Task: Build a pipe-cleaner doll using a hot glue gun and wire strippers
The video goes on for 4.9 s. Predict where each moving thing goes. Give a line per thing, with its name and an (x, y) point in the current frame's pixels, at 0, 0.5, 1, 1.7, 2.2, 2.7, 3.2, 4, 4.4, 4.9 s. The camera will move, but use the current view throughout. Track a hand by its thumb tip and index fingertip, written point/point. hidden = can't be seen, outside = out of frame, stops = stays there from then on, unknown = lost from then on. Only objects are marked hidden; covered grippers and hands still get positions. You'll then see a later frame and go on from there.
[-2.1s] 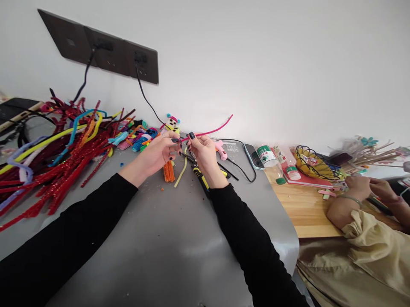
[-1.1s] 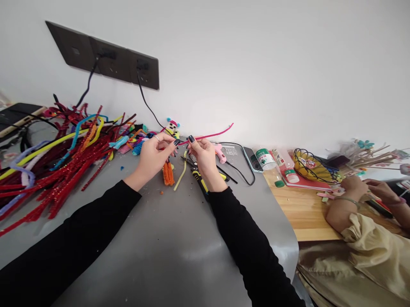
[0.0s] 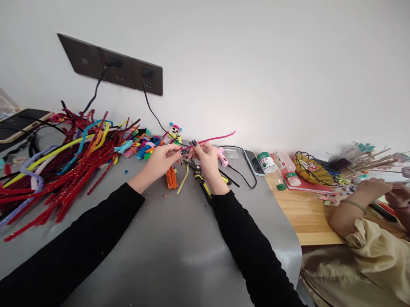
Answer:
magenta pipe cleaner: (208, 140) (209, 138) (208, 139) (205, 142) (210, 142) (209, 137) (217, 141) (197, 144) (194, 136) (202, 143)
right hand: (191, 139)/(195, 149) (191, 139)/(194, 149) (190, 140)/(198, 151) (191, 139)/(193, 146) (190, 142)/(191, 148) (189, 143)/(192, 150) (193, 140)/(193, 145) (240, 155)/(248, 155) (237, 150)/(243, 149) (185, 141)/(184, 148)

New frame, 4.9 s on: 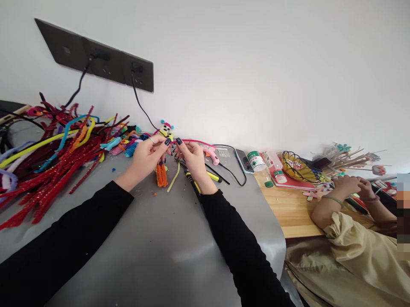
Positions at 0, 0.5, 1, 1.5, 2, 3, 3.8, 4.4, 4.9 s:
magenta pipe cleaner: (193, 141) (203, 132) (193, 130) (201, 138) (199, 136) (199, 141) (210, 127) (206, 137) (198, 137)
left hand: (171, 143)/(168, 150) (176, 154)/(168, 162) (177, 161)/(167, 168) (173, 147)/(171, 157) (171, 154)/(166, 159) (172, 142)/(170, 150) (174, 151)/(169, 158) (170, 141)/(169, 152) (173, 149)/(167, 156)
right hand: (176, 139)/(176, 146) (177, 143)/(182, 152) (177, 151)/(181, 156) (181, 140)/(183, 149) (179, 140)/(183, 151) (180, 139)/(180, 149) (180, 143)/(183, 153) (180, 140)/(182, 150) (180, 139)/(182, 150)

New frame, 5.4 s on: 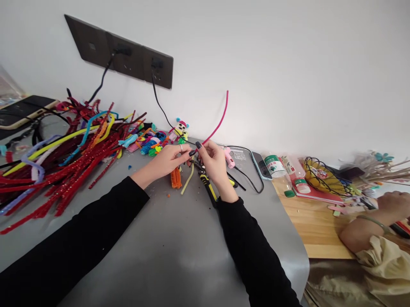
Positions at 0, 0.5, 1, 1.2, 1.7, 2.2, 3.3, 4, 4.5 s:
magenta pipe cleaner: (215, 129) (220, 136) (212, 128) (210, 126) (214, 132) (217, 139) (218, 139) (217, 137) (214, 138)
left hand: (193, 152)/(187, 161) (191, 143)/(189, 151) (193, 152)/(186, 161) (193, 155)/(184, 162) (194, 145)/(189, 152) (189, 144)/(184, 154) stops
right hand: (196, 142)/(202, 153) (198, 140)/(198, 149) (198, 142)/(202, 156) (196, 143)/(202, 157) (199, 140)/(200, 153) (197, 140)/(196, 147) stops

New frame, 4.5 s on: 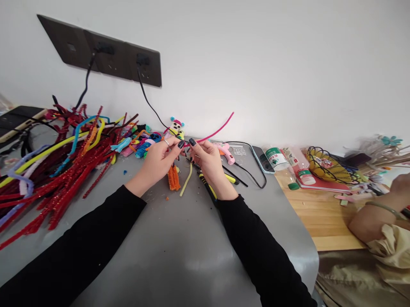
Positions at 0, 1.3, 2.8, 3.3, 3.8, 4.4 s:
magenta pipe cleaner: (210, 136) (210, 120) (214, 135) (214, 136) (211, 130) (213, 139)
left hand: (183, 144)/(180, 152) (188, 152)/(184, 158) (187, 146)/(182, 152) (185, 149)/(179, 159) (189, 159)/(179, 165) (185, 144)/(181, 154)

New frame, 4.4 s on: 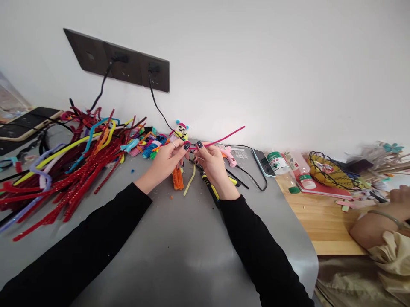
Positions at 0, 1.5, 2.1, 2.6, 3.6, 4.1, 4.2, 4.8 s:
magenta pipe cleaner: (217, 142) (214, 131) (217, 143) (216, 138) (213, 146) (208, 134) (203, 131) (212, 139)
left hand: (190, 146)/(186, 155) (194, 154)/(188, 160) (191, 145)/(185, 152) (192, 151)/(188, 162) (184, 144)/(182, 150) (189, 154)/(186, 159) (190, 157)/(186, 161) (192, 145)/(187, 153)

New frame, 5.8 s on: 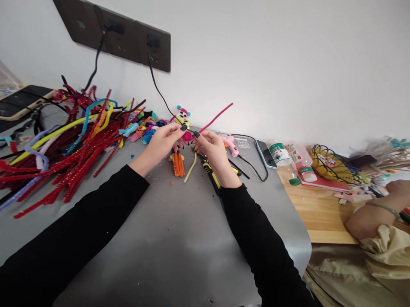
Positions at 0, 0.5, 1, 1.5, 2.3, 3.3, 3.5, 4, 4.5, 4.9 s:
magenta pipe cleaner: (208, 125) (213, 130) (211, 139) (209, 126) (196, 126) (213, 127) (213, 128) (212, 128) (197, 132) (204, 128)
left hand: (190, 131)/(184, 138) (193, 131)/(187, 138) (191, 130)/(186, 137) (198, 142)/(185, 148) (194, 150)/(184, 154) (198, 138)/(192, 142) (196, 133)/(190, 141) (196, 139)/(189, 147) (193, 149)/(186, 156) (192, 143)/(193, 142)
right hand: (194, 132)/(198, 139) (192, 134)/(196, 138) (190, 135)/(195, 140) (190, 137)/(197, 142) (190, 144)/(197, 146) (195, 132)/(197, 140) (194, 132)/(194, 136) (195, 132)/(199, 138) (192, 140)/(196, 145) (197, 136)/(196, 138)

